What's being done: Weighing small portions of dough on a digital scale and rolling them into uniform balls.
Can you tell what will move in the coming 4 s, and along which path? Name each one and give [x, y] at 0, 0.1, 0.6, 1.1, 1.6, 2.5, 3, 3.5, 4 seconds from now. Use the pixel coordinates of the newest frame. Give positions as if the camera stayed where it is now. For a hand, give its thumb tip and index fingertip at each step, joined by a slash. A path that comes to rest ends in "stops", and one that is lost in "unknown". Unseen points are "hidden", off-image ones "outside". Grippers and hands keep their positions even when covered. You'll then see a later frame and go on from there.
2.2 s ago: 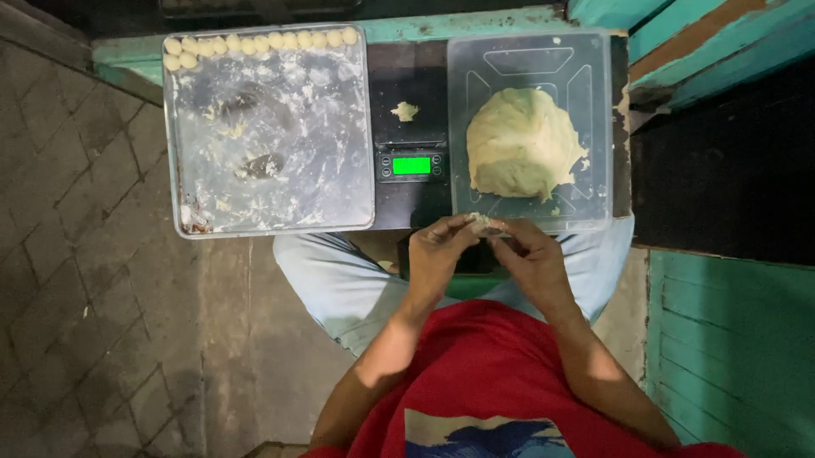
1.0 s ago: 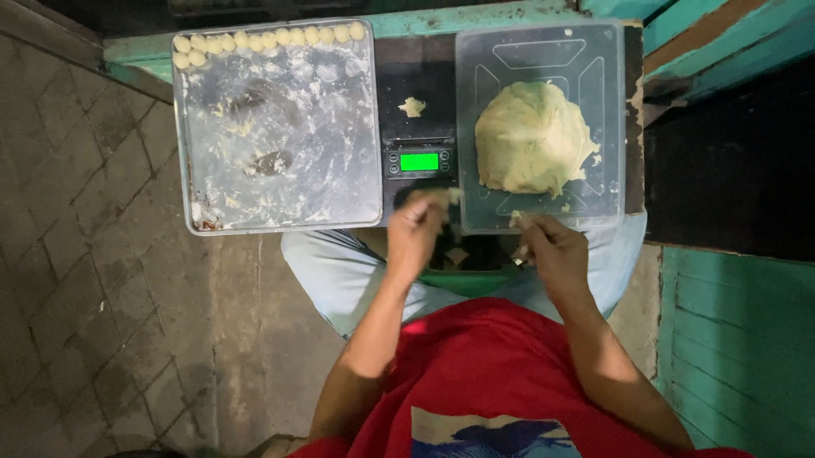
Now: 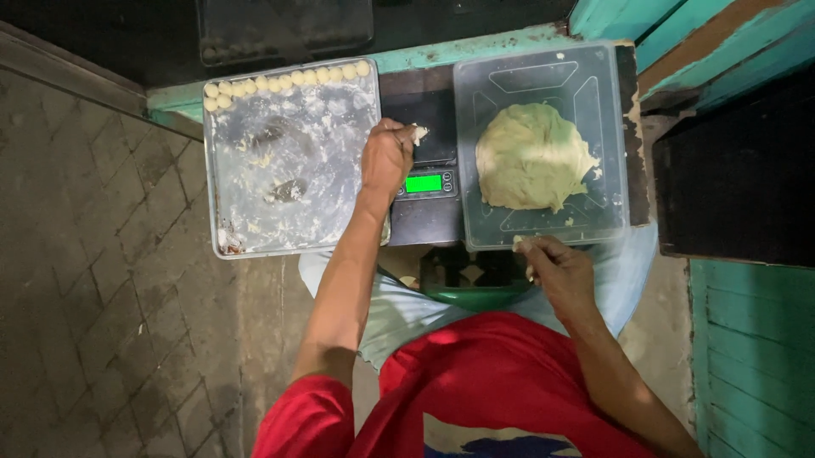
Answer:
left hand: [408, 140]/[417, 134] [408, 144]/[415, 132] [394, 130]/[391, 129] [487, 262]/[491, 264] [476, 265]/[469, 263] [493, 211]/[488, 204] [529, 163]/[527, 161] [502, 230]/[492, 212] [426, 157]/[401, 138]
right hand: [525, 245]/[519, 250] [526, 245]/[522, 248] [531, 239]/[526, 244] [512, 232]/[520, 236] [502, 237]/[511, 235] [521, 243]/[526, 227] unknown

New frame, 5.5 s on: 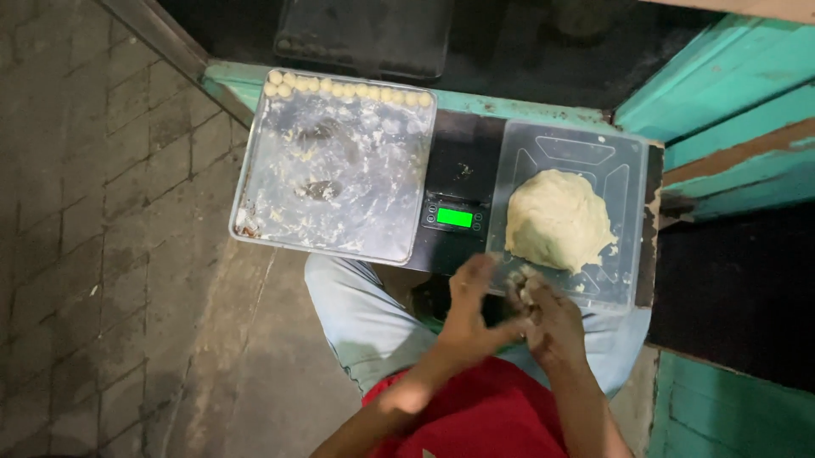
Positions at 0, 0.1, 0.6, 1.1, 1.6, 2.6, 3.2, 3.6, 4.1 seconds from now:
small dough portion: [523, 282] [522, 279] hidden hidden hidden hidden hidden hidden [503, 299]
left hand: [519, 317]/[499, 260] [490, 272]/[484, 265] [462, 270]/[516, 265] [453, 270]/[478, 230] [502, 322]/[513, 316] [474, 334]/[485, 311] [494, 281]/[519, 269] [500, 277]/[518, 282] [514, 272]/[523, 277]
right hand: [531, 282]/[527, 269] [524, 282]/[523, 261] [482, 304]/[489, 253] [449, 345]/[452, 284] [503, 324]/[510, 265] [487, 312]/[493, 261] [475, 316]/[480, 266] [482, 287]/[504, 243] [516, 273]/[517, 230]

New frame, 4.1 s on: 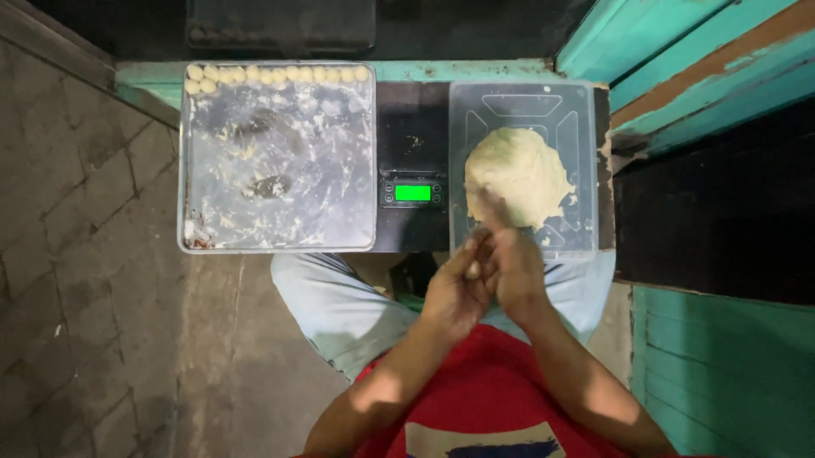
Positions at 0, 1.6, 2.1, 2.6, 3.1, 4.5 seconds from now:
small dough portion: [472, 270] hidden hidden hidden [385, 238] [220, 92]
left hand: [472, 245]/[481, 248] [443, 249]/[483, 257] [440, 234]/[475, 216] [464, 241]/[484, 241] [400, 238]/[394, 220] [213, 103]/[193, 93]
right hand: [468, 247]/[464, 203] [444, 274]/[444, 223] [433, 303]/[431, 248] [453, 309]/[453, 259] [539, 238]/[558, 212] [512, 247]/[526, 227]

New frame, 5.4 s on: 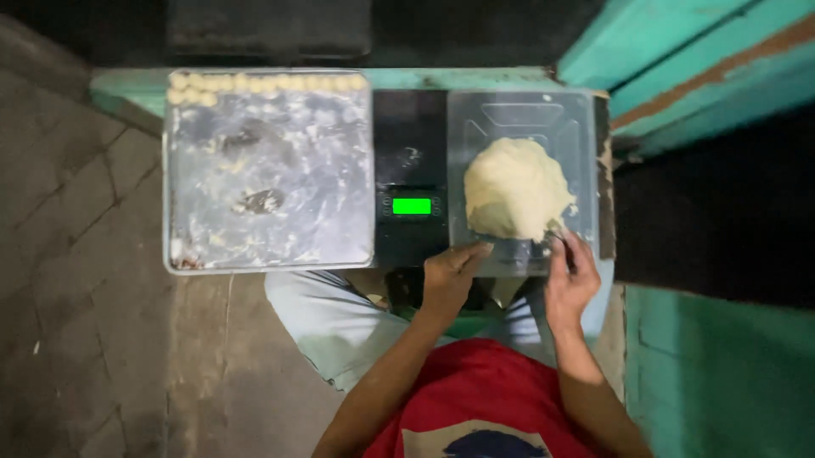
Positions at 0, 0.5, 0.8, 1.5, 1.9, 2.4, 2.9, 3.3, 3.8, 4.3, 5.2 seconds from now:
small dough portion: hidden hidden hidden hidden hidden hidden [545, 258] [550, 257] [535, 258] [523, 259] [505, 272]
left hand: [480, 251]/[484, 249] [526, 250]/[523, 247] [522, 250]/[528, 242] [524, 254]/[527, 247] [524, 254]/[527, 247] [524, 254]/[527, 249] [525, 255]/[527, 249] [543, 263]/[530, 241] [528, 257]/[521, 250] [518, 259]/[515, 253] [505, 280]/[496, 264]
right hand: [558, 240]/[565, 234] [554, 244]/[572, 233] [544, 234]/[566, 226] [550, 236]/[561, 235] [548, 235]/[566, 235] [544, 235]/[555, 238] [549, 257]/[558, 262] [577, 261]/[565, 259] [559, 263]/[543, 260] [543, 279]/[560, 245] [512, 278]/[511, 278]

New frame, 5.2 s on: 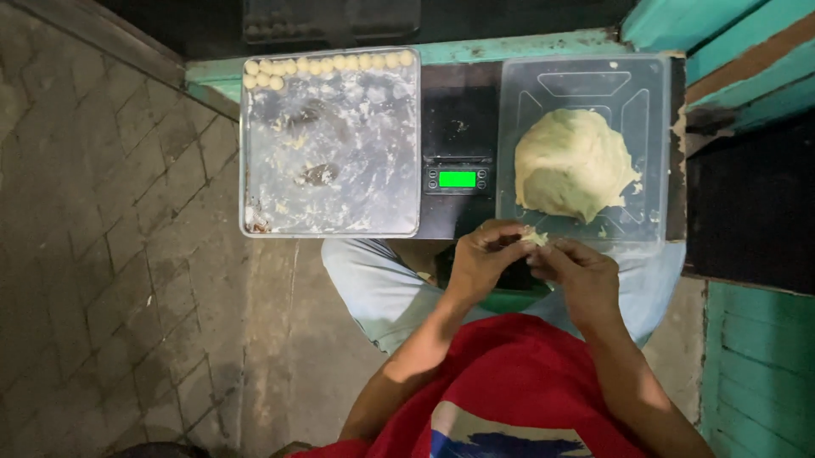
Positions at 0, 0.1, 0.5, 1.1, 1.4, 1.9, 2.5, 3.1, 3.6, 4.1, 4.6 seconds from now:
small dough portion: [535, 238] [535, 238] [531, 240] [536, 240] [525, 243] [519, 235] [521, 232] [481, 157] [475, 124] stops
left hand: [533, 244]/[525, 228] [535, 246]/[528, 230] [527, 248]/[521, 232] [528, 265]/[524, 245] [521, 255]/[514, 233] [506, 237]/[498, 224] [519, 245]/[510, 224] [482, 166]/[464, 152] [473, 134]/[467, 124] [462, 133]/[450, 125] [466, 156]/[457, 138]
right hand: [543, 245]/[544, 246] [548, 247]/[551, 249] [542, 245]/[549, 243] [547, 242]/[557, 243] [537, 246]/[535, 245] [535, 257]/[529, 232] [543, 252]/[526, 241] [581, 236]/[562, 232] [578, 248]/[564, 251] [580, 241]/[571, 243] [585, 236]/[576, 240]

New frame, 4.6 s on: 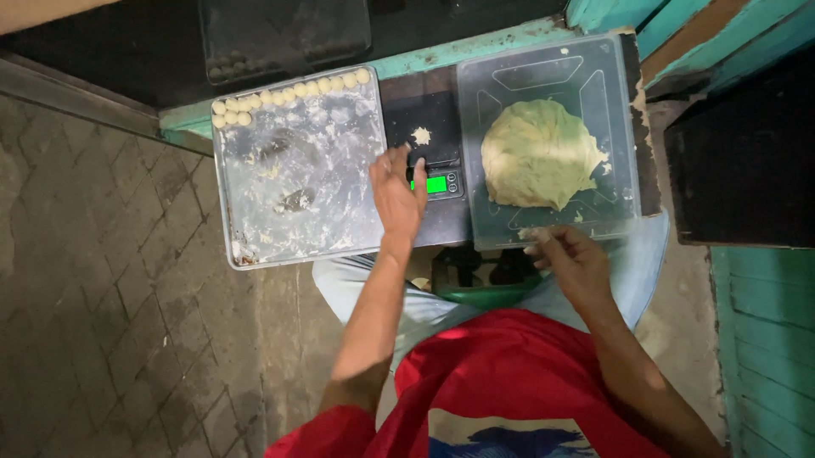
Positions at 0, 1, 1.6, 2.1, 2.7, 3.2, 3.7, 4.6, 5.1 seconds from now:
tiny bit of dough: hidden hidden [549, 211] [525, 224] [512, 232] [506, 233] [497, 234] [488, 235] [429, 168]
left hand: [422, 168]/[410, 153] [513, 232]/[508, 229] [512, 231]/[508, 229] [516, 236]/[506, 216] [500, 230]/[495, 221] [501, 239]/[495, 230] [498, 240]/[494, 232] [489, 241]/[483, 232] [428, 179]/[425, 170]
right hand: [543, 232]/[538, 236] [554, 215]/[567, 211] [548, 212]/[557, 212] [550, 233]/[535, 228] [538, 235]/[525, 235] [533, 237]/[519, 237] [516, 247]/[513, 232] [507, 259]/[515, 219] [534, 247]/[541, 218]

